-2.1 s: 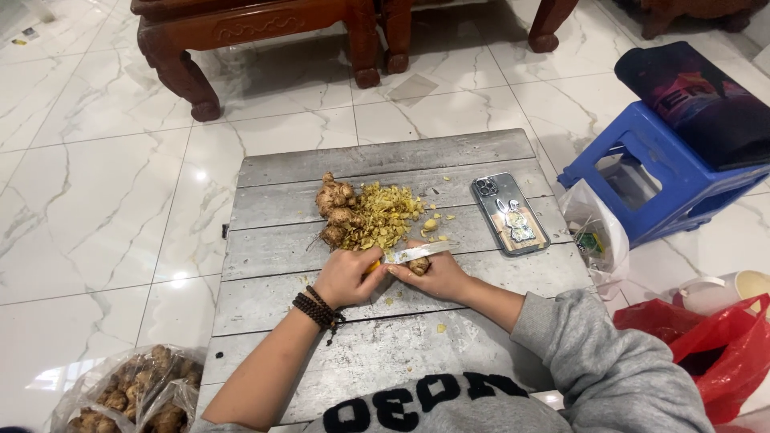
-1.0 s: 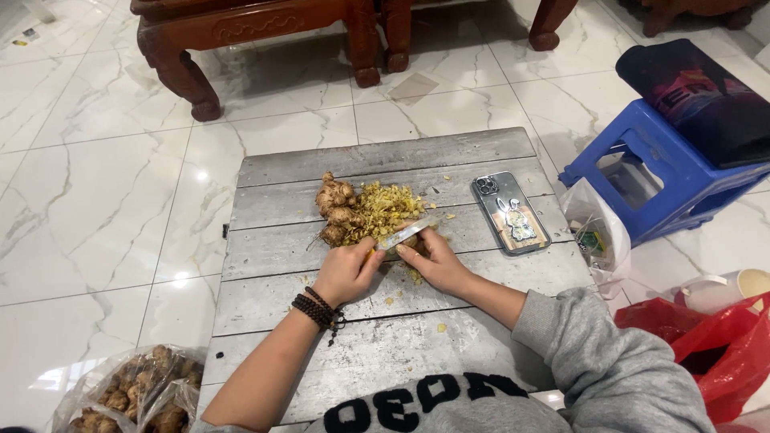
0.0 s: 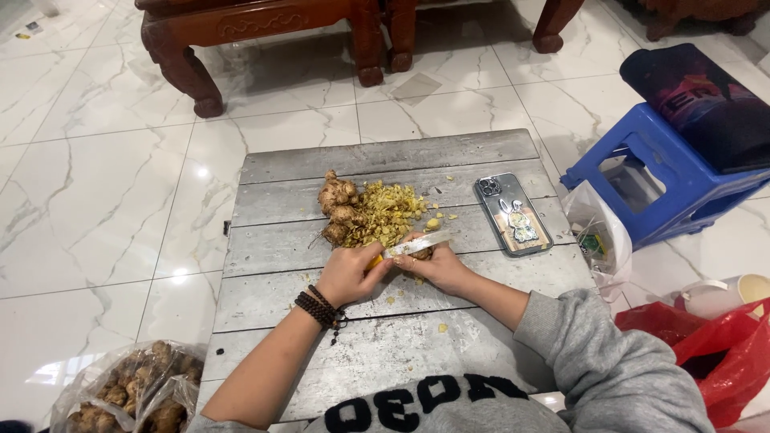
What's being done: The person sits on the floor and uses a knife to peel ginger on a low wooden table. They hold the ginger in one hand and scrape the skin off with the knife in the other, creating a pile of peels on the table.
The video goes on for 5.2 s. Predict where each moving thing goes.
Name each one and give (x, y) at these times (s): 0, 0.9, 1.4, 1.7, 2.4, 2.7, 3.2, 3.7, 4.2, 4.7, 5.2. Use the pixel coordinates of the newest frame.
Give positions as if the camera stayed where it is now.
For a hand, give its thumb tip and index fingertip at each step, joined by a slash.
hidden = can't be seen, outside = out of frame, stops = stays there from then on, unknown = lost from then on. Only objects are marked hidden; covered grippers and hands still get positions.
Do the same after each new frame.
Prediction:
right hand: (391, 258)/(397, 250) (390, 269)/(396, 254) (392, 271)/(396, 254) (392, 271)/(397, 246) (393, 265)/(401, 245) (399, 259)/(405, 253) (394, 271)/(402, 248) stops

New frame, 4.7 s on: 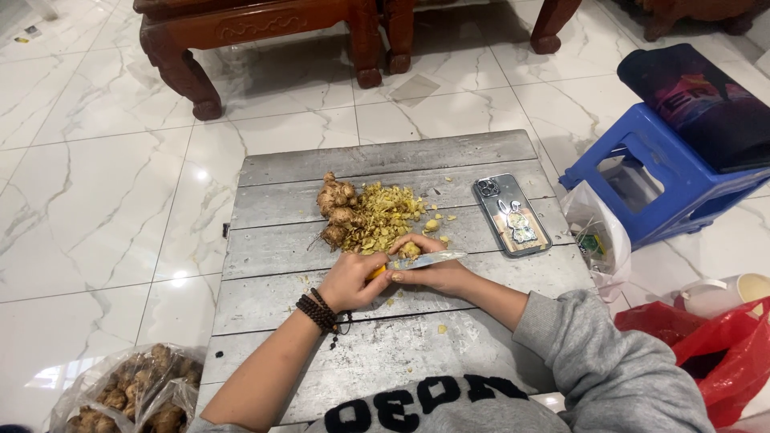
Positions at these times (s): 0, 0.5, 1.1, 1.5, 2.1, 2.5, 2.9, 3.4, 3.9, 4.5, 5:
yellow-handled knife: (414, 262) (408, 260) (408, 255) (408, 259) (408, 259) (408, 258) (406, 247) (408, 254) stops
right hand: (390, 276)/(388, 246) (390, 272)/(394, 248) (390, 271)/(395, 249) (389, 273)/(394, 245) (389, 273)/(395, 245) (390, 271)/(395, 248) (387, 263)/(396, 256) stops

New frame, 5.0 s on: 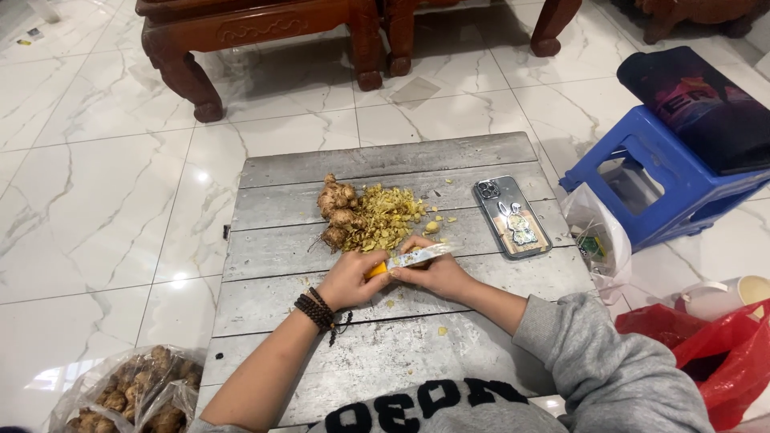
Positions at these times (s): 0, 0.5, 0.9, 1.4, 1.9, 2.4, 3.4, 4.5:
right hand: (388, 277)/(397, 258) (394, 265)/(401, 255) (393, 277)/(398, 249) (393, 265)/(398, 245) (391, 268)/(398, 247) (391, 266)/(398, 245) (395, 273)/(403, 266) (395, 280)/(402, 237)

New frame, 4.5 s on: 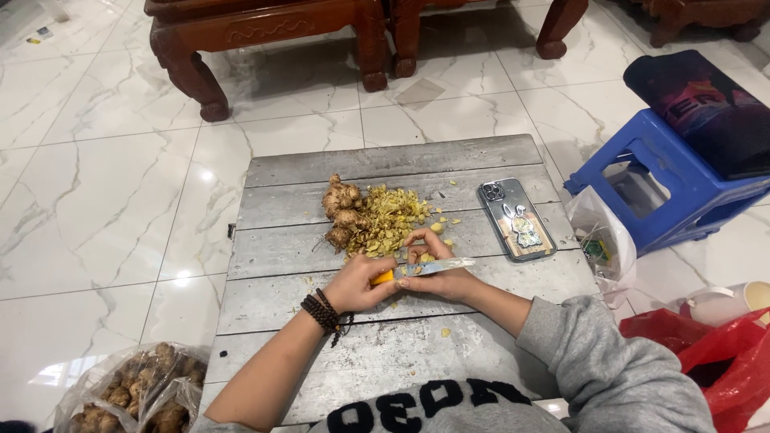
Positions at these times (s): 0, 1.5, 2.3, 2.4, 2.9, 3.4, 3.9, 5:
yellow-handled knife: (419, 269) (421, 270) (421, 264) (422, 270) (420, 271) (421, 276) (420, 266) (403, 242)
left hand: (402, 285)/(389, 284) (402, 286)/(390, 286) (401, 283)/(392, 282) (403, 285)/(390, 286) (404, 288)/(387, 287) (405, 289)/(385, 289) (406, 285)/(390, 288) (399, 264)/(387, 275)
right hand: (399, 281)/(406, 238) (398, 283)/(402, 241) (399, 286)/(402, 247) (397, 282)/(400, 232) (394, 284)/(399, 232) (398, 289)/(398, 240) (397, 284)/(395, 237) (399, 266)/(406, 255)

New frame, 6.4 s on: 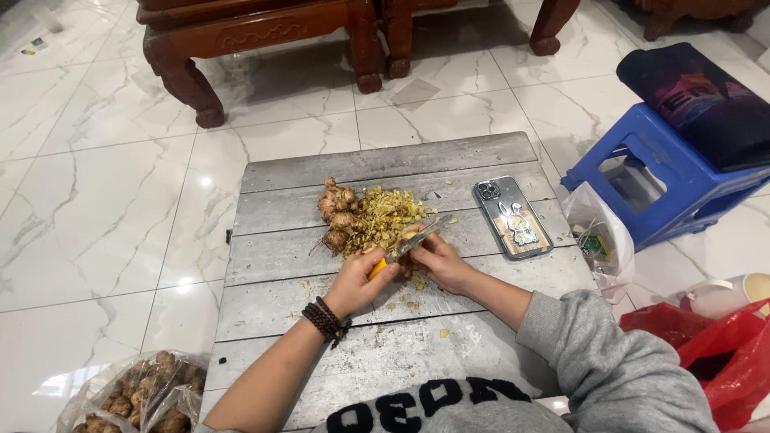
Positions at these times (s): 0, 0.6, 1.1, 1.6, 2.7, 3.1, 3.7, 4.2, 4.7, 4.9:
small partly peeled ginger piece: (411, 244) (417, 249) (418, 249) (420, 252) (421, 246) stops
right hand: (411, 246)/(402, 234) (397, 266)/(405, 247) (391, 272)/(399, 249) (389, 262)/(406, 269) (401, 262)/(409, 240) (405, 257)/(410, 248) (407, 256)/(415, 245) (400, 261)/(416, 234) (402, 260)/(413, 240) (403, 256)/(411, 248)

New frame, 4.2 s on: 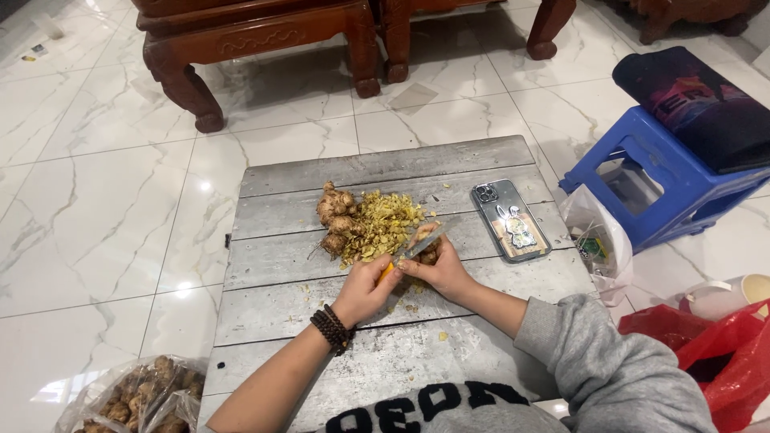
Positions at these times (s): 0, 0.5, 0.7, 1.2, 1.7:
yellow-handled knife: (416, 249) (420, 252) (411, 243) (387, 232) (407, 253)
small partly peeled ginger piece: (427, 253) (422, 248) (424, 252) (403, 264) (413, 262)
left hand: (401, 270)/(390, 280) (403, 275)/(391, 287) (406, 269)/(394, 283) (377, 255)/(370, 268) (393, 273)/(380, 273)
right hand: (399, 264)/(414, 237) (401, 264)/(412, 244) (401, 260)/(409, 251) (399, 270)/(391, 257) (393, 269)/(390, 250)

